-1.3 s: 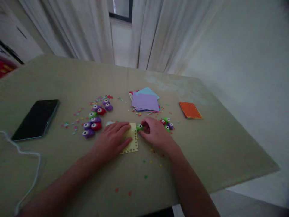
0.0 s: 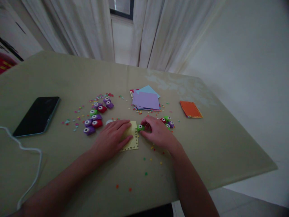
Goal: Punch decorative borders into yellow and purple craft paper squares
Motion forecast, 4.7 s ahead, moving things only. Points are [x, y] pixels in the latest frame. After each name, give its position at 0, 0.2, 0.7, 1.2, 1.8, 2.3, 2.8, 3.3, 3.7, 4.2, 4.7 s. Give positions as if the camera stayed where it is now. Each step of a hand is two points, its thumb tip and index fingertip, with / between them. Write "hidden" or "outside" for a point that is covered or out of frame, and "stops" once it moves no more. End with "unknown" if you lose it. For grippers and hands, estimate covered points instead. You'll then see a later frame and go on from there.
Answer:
green craft punch: [141, 128] [140, 127] [141, 125] [141, 124] [139, 126] [139, 126] [136, 125] stops
right hand: [142, 131]/[141, 128] [141, 131]/[140, 127] [140, 129]/[141, 125] [140, 128]/[141, 124] [139, 129]/[139, 125] [139, 130]/[139, 125] [138, 127]/[136, 123] [138, 127]/[135, 123] [140, 119]/[140, 123] [132, 102]/[139, 119] [130, 113]/[135, 118]

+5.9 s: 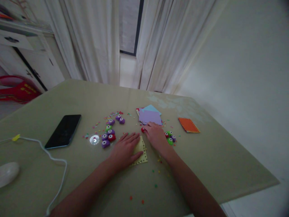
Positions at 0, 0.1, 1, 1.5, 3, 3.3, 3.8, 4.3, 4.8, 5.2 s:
red craft punch: [144, 130] [149, 134] [149, 137] [148, 138] [145, 138] [144, 139] [144, 139] [145, 140] [145, 140] [147, 136]
right hand: [145, 130]/[142, 131] [151, 133]/[147, 133] [147, 139]/[148, 137] [146, 140]/[148, 138] [146, 139]/[144, 138] [146, 140]/[144, 139] [146, 140]/[144, 140] [150, 119]/[154, 134] [146, 118]/[150, 131] [144, 137]/[145, 137]

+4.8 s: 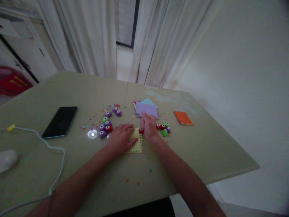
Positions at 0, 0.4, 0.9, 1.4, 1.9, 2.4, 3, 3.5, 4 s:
yellow paper square: [134, 140] [134, 140] [134, 140] [134, 140] [134, 140] [131, 138] [134, 134] [131, 131] [132, 129]
red craft punch: [141, 131] [143, 128] [149, 127] [155, 133] stops
purple craft punch: [119, 113] [119, 113] [119, 113] [119, 113] [143, 122] [149, 125] [147, 129] [147, 130] [146, 131]
right hand: [143, 109]/[146, 122] [140, 128]/[141, 128] [146, 127]/[146, 127] [121, 115]/[119, 110] [142, 123]/[140, 121] [149, 127]/[147, 125] [147, 131]/[145, 128] [147, 132]/[144, 129] [147, 133]/[144, 131]

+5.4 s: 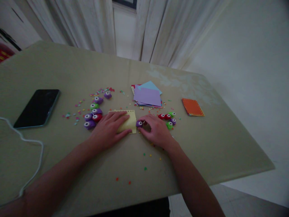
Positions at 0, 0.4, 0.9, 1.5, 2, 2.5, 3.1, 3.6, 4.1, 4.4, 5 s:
yellow paper square: [123, 122] [123, 123] [122, 123] [122, 123] [122, 123] [122, 123] [125, 125] [127, 133] [125, 125] [124, 122] [124, 121]
purple craft punch: [140, 124] [137, 128] [137, 130] [136, 132] [132, 136] [143, 127] [149, 125] [153, 124] hidden hidden hidden
red craft punch: [97, 118] [97, 118] [97, 118] [97, 118] [97, 118] [97, 118] [97, 118] [109, 112] [144, 119] [140, 122] [141, 122]
left hand: [130, 129]/[130, 117] [129, 127]/[130, 116] [129, 128]/[129, 115] [130, 128]/[130, 115] [130, 127]/[131, 116] [130, 127]/[131, 116] [131, 131]/[133, 120] [132, 138]/[134, 123] [130, 132]/[133, 119] [129, 128]/[131, 119] [129, 128]/[131, 119]
right hand: [139, 127]/[138, 122] [138, 131]/[136, 127] [138, 132]/[136, 129] [140, 126]/[146, 132] [126, 116]/[137, 130] [138, 127]/[140, 127] [132, 117]/[131, 117] [110, 112]/[108, 112] [143, 120]/[143, 117] [140, 124]/[139, 122] [141, 125]/[140, 122]

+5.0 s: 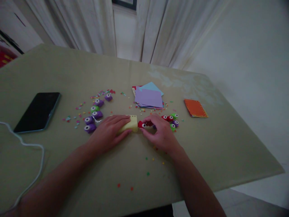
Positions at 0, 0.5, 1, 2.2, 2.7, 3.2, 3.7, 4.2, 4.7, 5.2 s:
red craft punch: [143, 125] [141, 126] [141, 125] [139, 128] [139, 128] [138, 128] [138, 129] stops
right hand: [142, 127]/[142, 125] [141, 129]/[141, 126] [141, 128]/[140, 126] [139, 130]/[137, 129] [139, 130]/[137, 128] [138, 130]/[136, 128] [138, 132]/[135, 128] [139, 132]/[136, 129] [139, 132]/[136, 132] [142, 130]/[136, 132]

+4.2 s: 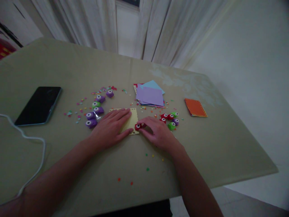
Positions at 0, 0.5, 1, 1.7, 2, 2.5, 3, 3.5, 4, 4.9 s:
left hand: [132, 129]/[133, 113] [132, 128]/[133, 113] [133, 128]/[137, 116] [137, 126]/[139, 127] [136, 126]/[138, 127] [140, 125]/[139, 117] [144, 124]/[143, 117] [145, 122]/[143, 118] [144, 122]/[142, 117] [141, 126]/[140, 119]
right hand: [140, 129]/[136, 126] [140, 129]/[136, 129] [143, 128]/[136, 129] [143, 128]/[138, 127] [141, 130]/[136, 126] [141, 128]/[137, 124] [141, 128]/[137, 123] [137, 128]/[137, 124] [149, 120]/[145, 124] [181, 132]/[170, 138]

